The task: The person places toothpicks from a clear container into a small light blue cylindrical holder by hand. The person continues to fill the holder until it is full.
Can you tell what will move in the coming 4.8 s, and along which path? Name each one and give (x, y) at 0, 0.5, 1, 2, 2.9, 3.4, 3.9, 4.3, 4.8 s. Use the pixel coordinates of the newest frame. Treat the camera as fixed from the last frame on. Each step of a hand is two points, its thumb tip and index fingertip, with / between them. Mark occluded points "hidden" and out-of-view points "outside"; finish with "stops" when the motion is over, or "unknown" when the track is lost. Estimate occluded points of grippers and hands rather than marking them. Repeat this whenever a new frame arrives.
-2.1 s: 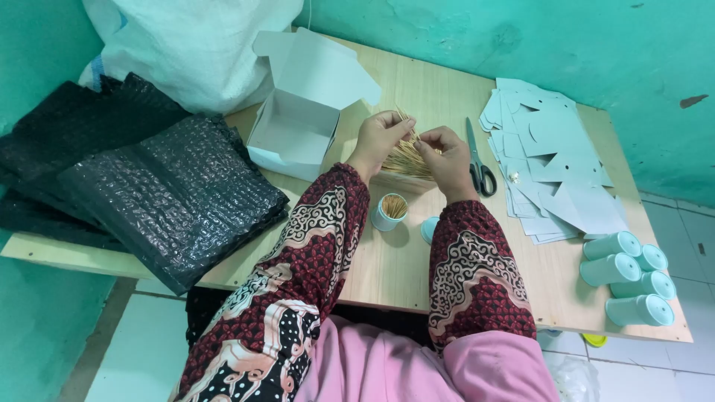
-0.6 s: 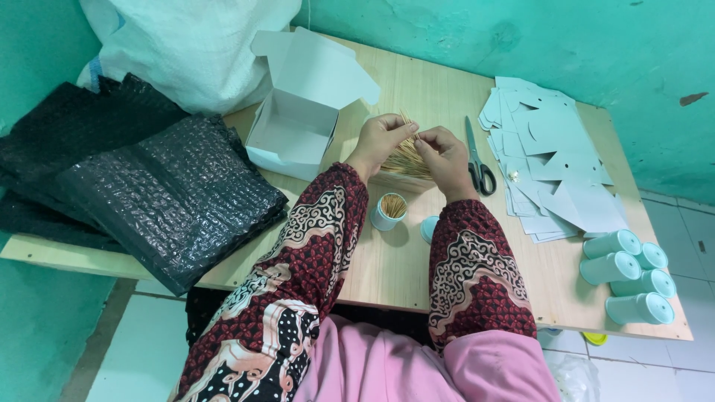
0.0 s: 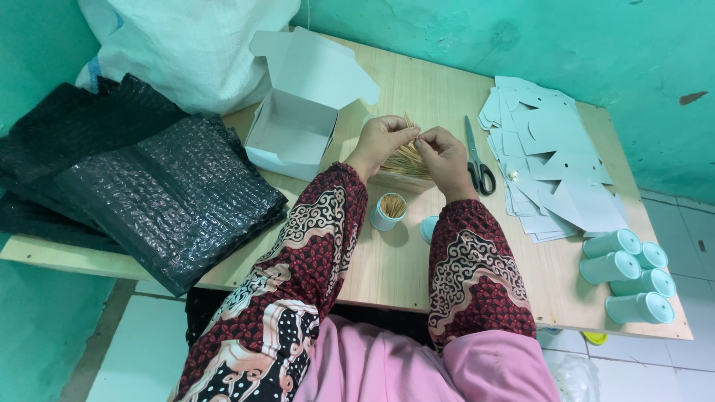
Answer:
small bunch of toothpicks: (412, 131) (411, 132) (413, 135) (421, 139) (412, 192) (403, 201) (396, 203) stops
left hand: (421, 130)/(414, 138) (421, 131)/(420, 133) (419, 134)/(420, 135) (421, 143)/(421, 146) (415, 197)/(411, 196) (407, 209)/(399, 206) (383, 205)/(394, 209) (375, 201)/(390, 205) (375, 201)/(389, 208)
right hand: (415, 142)/(414, 142) (413, 142)/(413, 146) (410, 148)/(413, 150) (425, 137)/(423, 131) (416, 189)/(415, 188) (405, 200)/(404, 200) (396, 209)/(394, 207) (394, 211)/(389, 207) (415, 210)/(399, 202)

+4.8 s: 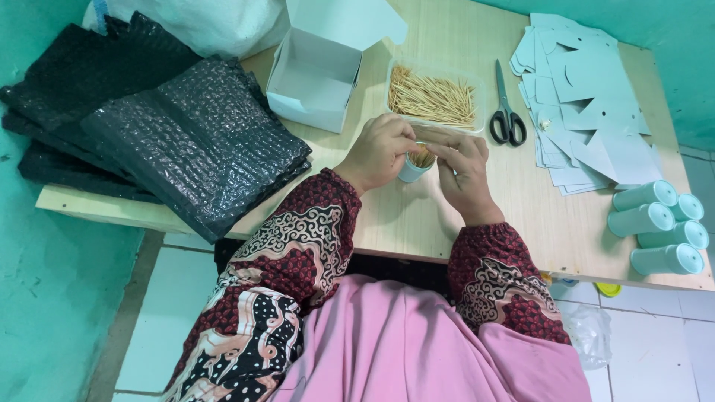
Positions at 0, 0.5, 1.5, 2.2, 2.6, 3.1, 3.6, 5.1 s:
left hand: (400, 147)/(414, 154) (401, 148)/(415, 155) (423, 95)/(423, 95) (423, 83)/(434, 65) (424, 64)/(428, 49) (447, 77)/(446, 77) (450, 80)/(450, 81) (453, 73)/(452, 75)
right hand: (441, 156)/(425, 147) (440, 155)/(425, 152) (429, 105)/(435, 101) (434, 103)/(434, 104) (448, 91)/(444, 93) (451, 88)/(445, 90) (463, 85)/(462, 72) (453, 93)/(450, 89)

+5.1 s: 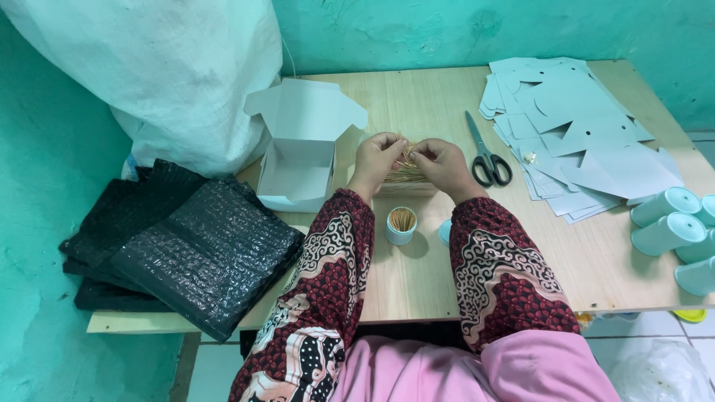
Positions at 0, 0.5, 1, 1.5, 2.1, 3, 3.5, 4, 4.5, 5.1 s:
small bunch of toothpicks: (403, 145) (402, 145) (400, 146) (400, 146) (400, 147) (400, 147) (400, 141) (401, 162) (397, 211) (390, 223)
left hand: (405, 141)/(407, 141) (404, 140)/(404, 140) (398, 137)/(400, 139) (402, 139)/(403, 141) (401, 140)/(402, 143) (402, 141)/(402, 145) (403, 139)/(403, 140) (412, 161)/(413, 168) (404, 214)/(402, 212) (378, 232)/(388, 228)
right hand: (413, 156)/(409, 154) (407, 163)/(407, 145) (404, 168)/(402, 144) (406, 165)/(403, 145) (407, 160)/(404, 147) (407, 163)/(406, 150) (415, 149)/(416, 138) (406, 162)/(402, 154) (400, 207)/(395, 208) (391, 223)/(391, 222)

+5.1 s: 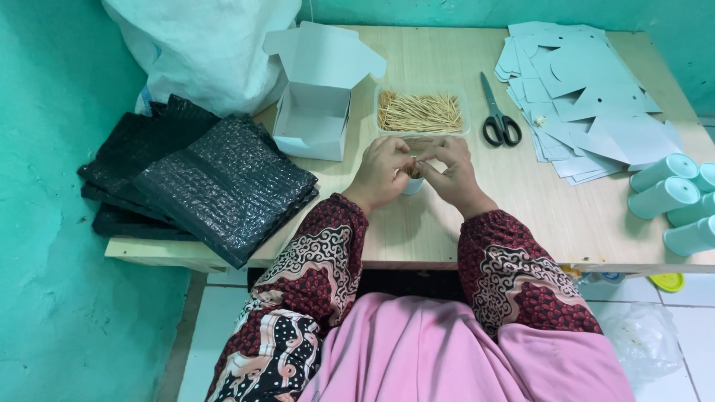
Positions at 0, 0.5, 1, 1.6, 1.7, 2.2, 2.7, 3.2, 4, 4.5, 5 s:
small bunch of toothpicks: hidden hidden hidden hidden hidden hidden hidden hidden (428, 97) (429, 94) (419, 84)
left hand: (402, 171)/(412, 168) (395, 168)/(409, 163) (392, 166)/(408, 159) (396, 171)/(410, 171) (394, 170)/(410, 170) (410, 119)/(428, 117) (410, 100)/(424, 102) (413, 99)/(422, 99) (425, 104)/(430, 98) (427, 102)/(428, 106) (419, 85)/(419, 87)
right hand: (416, 162)/(416, 159) (411, 168)/(409, 165) (425, 166)/(415, 158) (425, 165)/(414, 153) (423, 165)/(413, 155) (434, 118)/(428, 110) (436, 113)/(430, 108) (432, 117)/(432, 114) (428, 89)/(426, 91) (432, 83)/(430, 83) (423, 94)/(420, 87)

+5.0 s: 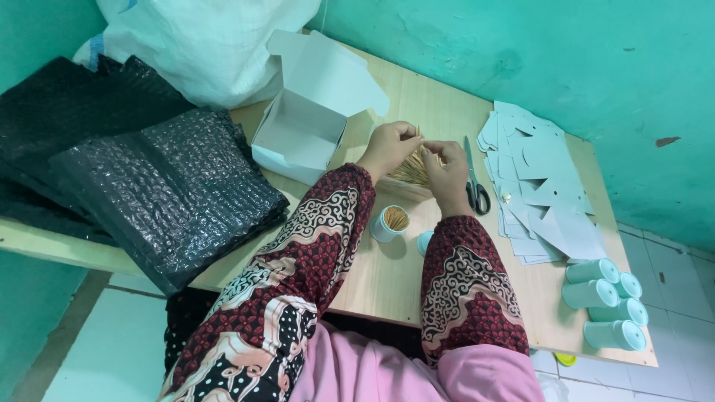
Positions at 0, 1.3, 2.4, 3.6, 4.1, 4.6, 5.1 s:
small bunch of toothpicks: (422, 141) (433, 164) (403, 219) (400, 224) hidden hidden hidden
left hand: (421, 140)/(420, 142) (434, 172)/(436, 171) (393, 220)/(400, 219) (383, 219)/(396, 221) (399, 175)/(418, 179) (408, 155)/(413, 155) (404, 141)/(420, 136)
right hand: (425, 152)/(424, 145) (434, 164)/(434, 157) (403, 217)/(406, 217) (416, 228)/(405, 221) (436, 184)/(427, 178) (414, 167)/(418, 164) (413, 166)/(417, 164)

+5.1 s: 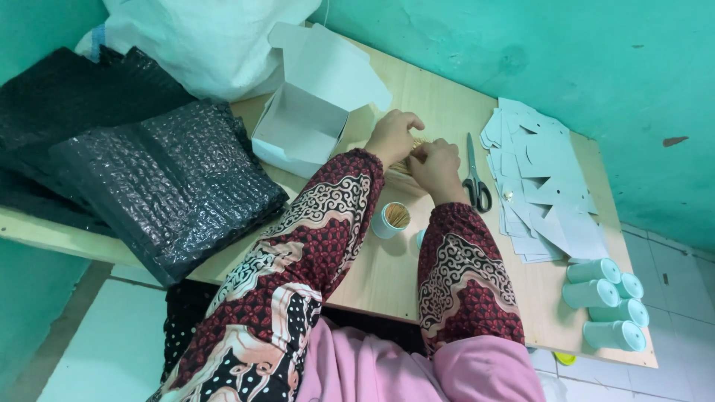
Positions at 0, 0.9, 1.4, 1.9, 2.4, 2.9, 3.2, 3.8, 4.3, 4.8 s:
small bunch of toothpicks: hidden (425, 137) (430, 134) (421, 131) (420, 128) (422, 133) (425, 135) (432, 166) (414, 196) (405, 202)
left hand: (404, 134)/(420, 129) (425, 117)/(411, 97) (430, 135)/(432, 136) (420, 120)/(422, 124) (422, 119)/(422, 121) (424, 121)/(424, 124) (428, 124)/(427, 127) (432, 173)/(436, 172) (413, 203)/(419, 197) (394, 204)/(401, 206)
right hand: (412, 159)/(416, 157) (427, 143)/(425, 144) (427, 140)/(424, 142) (422, 146)/(420, 144) (421, 148)/(424, 139) (419, 150)/(424, 141) (422, 152)/(427, 143) (434, 168)/(437, 159) (414, 196)/(416, 193) (405, 206)/(407, 203)

